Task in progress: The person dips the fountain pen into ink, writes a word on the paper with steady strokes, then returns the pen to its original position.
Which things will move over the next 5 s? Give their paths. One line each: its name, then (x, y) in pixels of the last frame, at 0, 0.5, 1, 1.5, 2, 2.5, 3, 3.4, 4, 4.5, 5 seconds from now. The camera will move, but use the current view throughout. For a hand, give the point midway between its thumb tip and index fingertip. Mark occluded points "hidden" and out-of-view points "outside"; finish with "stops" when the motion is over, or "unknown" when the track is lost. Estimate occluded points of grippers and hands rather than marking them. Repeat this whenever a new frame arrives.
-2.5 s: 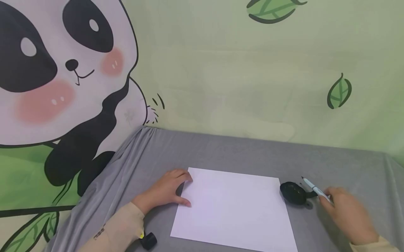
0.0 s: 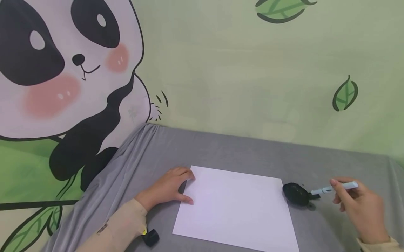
light blue fountain pen: (333, 188) (325, 186) (320, 190) (318, 191) (317, 193) (316, 192) (316, 192) (318, 193) (319, 193) (321, 191) (320, 188)
right hand: (318, 177) (310, 178) (308, 181) (306, 182) (305, 183) (303, 185) (301, 185) (302, 185) (304, 184) (304, 182) (305, 179)

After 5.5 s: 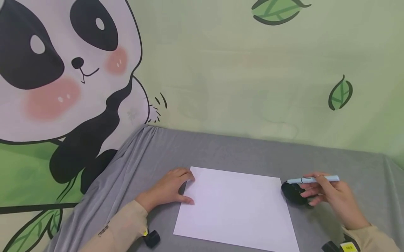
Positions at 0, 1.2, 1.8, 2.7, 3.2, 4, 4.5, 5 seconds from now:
light blue fountain pen: (312, 180) (282, 177) (265, 179) (255, 187) stops
right hand: (297, 172) (263, 174) (246, 175) (236, 182) stops

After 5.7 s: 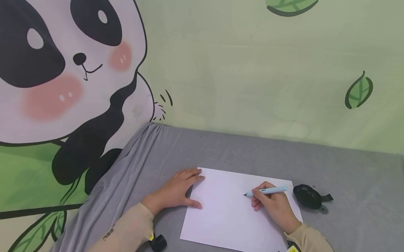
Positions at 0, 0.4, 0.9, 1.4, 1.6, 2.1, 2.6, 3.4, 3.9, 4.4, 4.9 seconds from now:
light blue fountain pen: (266, 191) (267, 191) (268, 191) (269, 191) (269, 191) (270, 191) (273, 191) (275, 191) (277, 191) stops
right hand: (246, 186) (247, 186) (249, 186) (250, 186) (250, 186) (251, 186) (252, 185) (255, 185) (257, 185) (259, 185) (260, 185)

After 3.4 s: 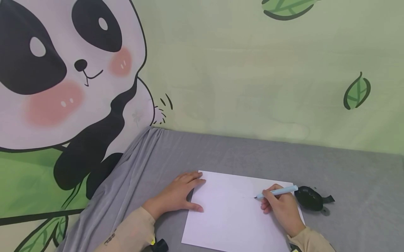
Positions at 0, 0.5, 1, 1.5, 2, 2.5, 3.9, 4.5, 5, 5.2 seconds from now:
light blue fountain pen: (276, 193) (278, 193) (279, 192) (281, 192) (283, 192) (285, 192) (272, 191) stops
right hand: (256, 187) (258, 187) (260, 187) (261, 187) (263, 187) (264, 186) (250, 185) stops

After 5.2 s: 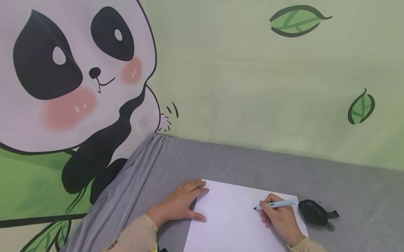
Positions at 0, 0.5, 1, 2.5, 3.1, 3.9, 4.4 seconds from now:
light blue fountain pen: (276, 204) (275, 205) (274, 207) (270, 212) (269, 212) (276, 207) (275, 206)
right hand: (254, 198) (254, 200) (254, 202) (250, 208) (250, 209) (255, 199) (254, 200)

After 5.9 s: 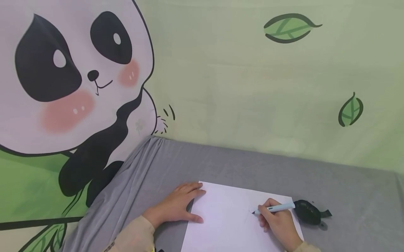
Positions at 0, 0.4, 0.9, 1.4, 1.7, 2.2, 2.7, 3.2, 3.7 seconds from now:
light blue fountain pen: (273, 209) (276, 210) (278, 212) (281, 214) (282, 215) (285, 216) (286, 217) (286, 215) (283, 211)
right hand: (253, 202) (255, 204) (257, 206) (259, 208) (260, 208) (262, 210) (264, 211) (263, 208) (260, 204)

